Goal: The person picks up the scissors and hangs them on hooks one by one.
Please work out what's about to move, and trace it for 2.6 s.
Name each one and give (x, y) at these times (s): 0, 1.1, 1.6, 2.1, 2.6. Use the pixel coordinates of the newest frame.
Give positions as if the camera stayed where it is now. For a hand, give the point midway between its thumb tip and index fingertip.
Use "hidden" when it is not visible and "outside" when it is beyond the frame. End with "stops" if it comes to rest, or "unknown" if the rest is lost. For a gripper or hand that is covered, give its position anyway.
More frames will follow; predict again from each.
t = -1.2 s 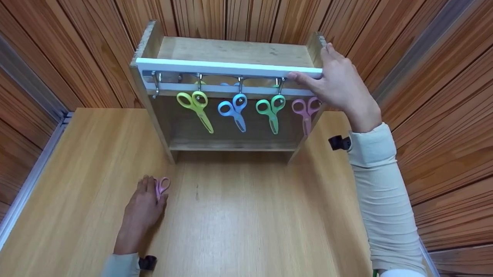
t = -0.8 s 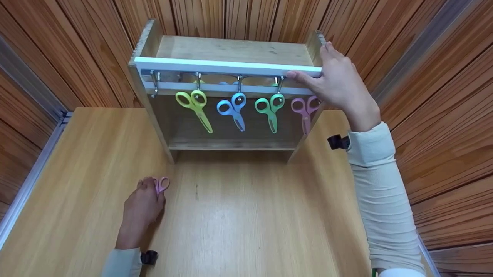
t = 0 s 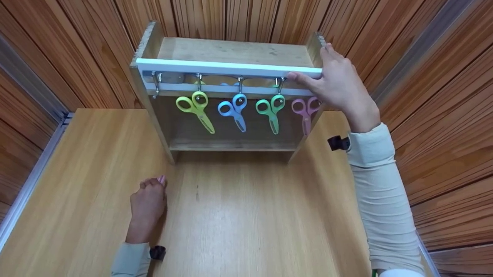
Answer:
pink scissors: (160, 182) (168, 165) (169, 147) (159, 129) (155, 115)
left hand: (162, 186) (178, 170) (180, 145) (172, 126) (169, 113)

